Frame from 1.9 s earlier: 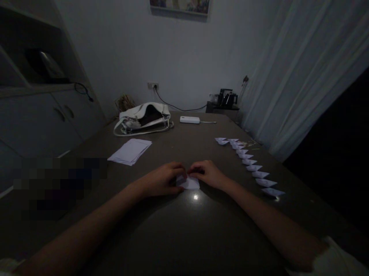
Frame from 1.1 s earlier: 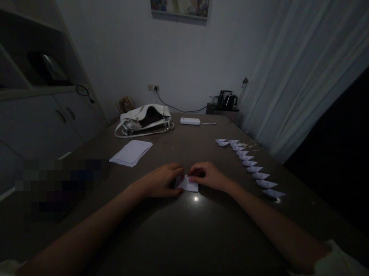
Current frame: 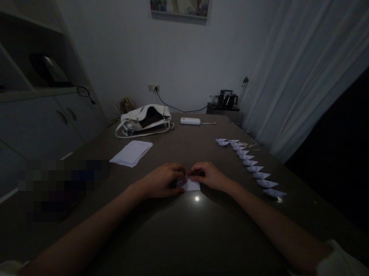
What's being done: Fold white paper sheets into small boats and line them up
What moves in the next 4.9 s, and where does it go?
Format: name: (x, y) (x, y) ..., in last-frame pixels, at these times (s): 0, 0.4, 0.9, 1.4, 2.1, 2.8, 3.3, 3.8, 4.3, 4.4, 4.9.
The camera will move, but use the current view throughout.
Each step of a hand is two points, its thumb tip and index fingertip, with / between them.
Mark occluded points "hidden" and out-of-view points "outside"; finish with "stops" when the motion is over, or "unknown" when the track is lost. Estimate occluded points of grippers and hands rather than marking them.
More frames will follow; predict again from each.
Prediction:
folded white paper: (189, 184) (189, 184) (189, 185) (189, 185) (189, 185) (192, 184) (189, 183) (185, 191) stops
left hand: (183, 191)/(186, 184) (183, 191)/(186, 185) (183, 191)/(188, 185) (184, 190)/(188, 186) (184, 189)/(188, 186) (193, 186)/(192, 180) (180, 185)/(177, 182) (177, 181)/(188, 181) (177, 180)/(186, 179) (177, 181)/(186, 179) (177, 180)/(182, 182)
right hand: (191, 179)/(188, 177) (191, 178)/(188, 177) (192, 178)/(189, 177) (193, 177)/(189, 179) (196, 177)/(190, 180) (201, 177)/(198, 181) (202, 178)/(200, 181) (191, 177)/(190, 176) (192, 186)/(194, 184) (193, 189)/(194, 187) (199, 198)/(198, 194)

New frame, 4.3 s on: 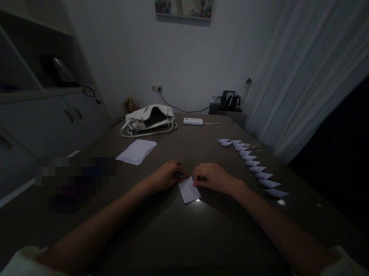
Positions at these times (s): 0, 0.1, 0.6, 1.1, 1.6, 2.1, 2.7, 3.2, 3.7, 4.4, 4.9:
folded white paper: (189, 189) (188, 190) (187, 190) (193, 187) (194, 187) (195, 186) (194, 187) (194, 182) (194, 167) (194, 177) (191, 170)
left hand: (180, 178)/(189, 177) (181, 179)/(189, 177) (181, 177)/(185, 180) (192, 195)/(191, 178) (191, 195)/(190, 180) (191, 195)/(190, 180) (192, 196)/(194, 176) (192, 189)/(194, 170) (191, 169)/(190, 166) (194, 173)/(194, 177) (192, 167)/(190, 170)
right hand: (195, 184)/(197, 182) (196, 187)/(198, 185) (202, 195)/(201, 192) (203, 186)/(200, 186) (198, 176)/(198, 175) (201, 181)/(203, 179) (206, 188)/(207, 185) (198, 180)/(201, 180) (199, 165)/(200, 162) (198, 170)/(193, 170) (195, 169)/(192, 167)

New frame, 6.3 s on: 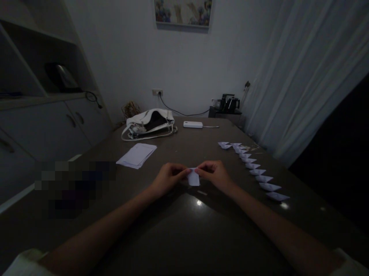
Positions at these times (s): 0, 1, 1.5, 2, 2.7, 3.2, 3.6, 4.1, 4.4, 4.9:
folded white paper: (194, 176) (194, 177) (193, 175) (189, 175) (192, 183) (192, 189) stops
left hand: (191, 171)/(190, 177) (193, 173)/(189, 187) (193, 174)/(191, 189) (187, 167)/(183, 177) (191, 181)/(192, 177) (195, 195)/(195, 183) stops
right hand: (195, 170)/(195, 171) (195, 170)/(197, 172) (195, 168)/(198, 171) (194, 178)/(199, 178) (197, 178)/(201, 184) (197, 180)/(198, 180) (198, 184)/(199, 184) (198, 199)/(199, 197) (199, 189)/(198, 188) (197, 182)/(198, 181)

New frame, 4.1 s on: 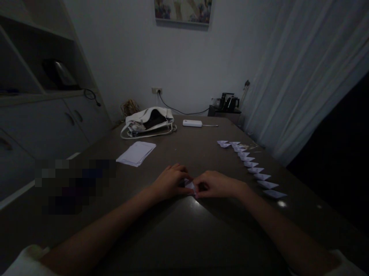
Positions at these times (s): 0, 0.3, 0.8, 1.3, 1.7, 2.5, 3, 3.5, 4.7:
folded white paper: (190, 188) (191, 186) (192, 186) (191, 186) (191, 186) (190, 188) (192, 183) (190, 183) (189, 177)
left hand: (193, 193)/(194, 182) (194, 194)/(194, 181) (193, 194)/(193, 182) (194, 194)/(193, 182) (194, 194)/(194, 182) (193, 190)/(193, 182) (190, 184)/(192, 182) (188, 183)/(193, 183) (186, 176)/(186, 177)
right hand: (197, 196)/(198, 194) (198, 187)/(197, 186) (197, 180)/(197, 179) (197, 179)/(196, 178) (197, 179)/(197, 178) (198, 193)/(199, 192) (200, 181)/(198, 181) (197, 183)/(197, 180) (193, 178)/(195, 174)

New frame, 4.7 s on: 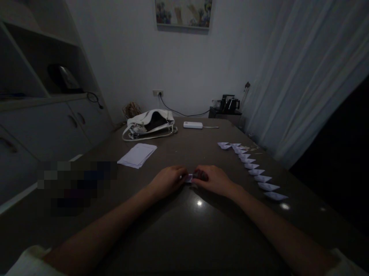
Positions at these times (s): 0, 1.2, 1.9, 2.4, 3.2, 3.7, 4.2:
folded white paper: (189, 179) (192, 182) (191, 186) (195, 187) (196, 187) (196, 190) (196, 190)
left hand: (186, 177)/(186, 179) (187, 177)/(186, 177) (187, 181)/(183, 180) (187, 190)/(198, 185) (190, 188)/(197, 187) stops
right hand: (193, 180)/(195, 176) (194, 178)/(192, 172) (198, 190)/(194, 184) (200, 189)/(196, 185) (204, 182)/(199, 184) (201, 192)/(196, 183) (201, 191)/(196, 183)

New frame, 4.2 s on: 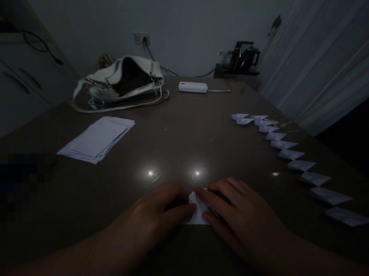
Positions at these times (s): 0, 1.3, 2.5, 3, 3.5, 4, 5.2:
folded white paper: (198, 208) (198, 207) (195, 207) (194, 207) (195, 207) (195, 206) (205, 217)
left hand: (185, 214)/(199, 209) (186, 214)/(198, 213) (194, 189)/(194, 190) (191, 196)/(185, 197) (178, 203)/(178, 206) (194, 196)/(190, 196) (196, 230)/(203, 224)
right hand: (207, 209)/(197, 192) (215, 217)/(199, 210) (223, 215)/(204, 219) (220, 219)/(202, 216) (216, 219)/(198, 214) (215, 221)/(201, 216) (213, 205)/(219, 195)

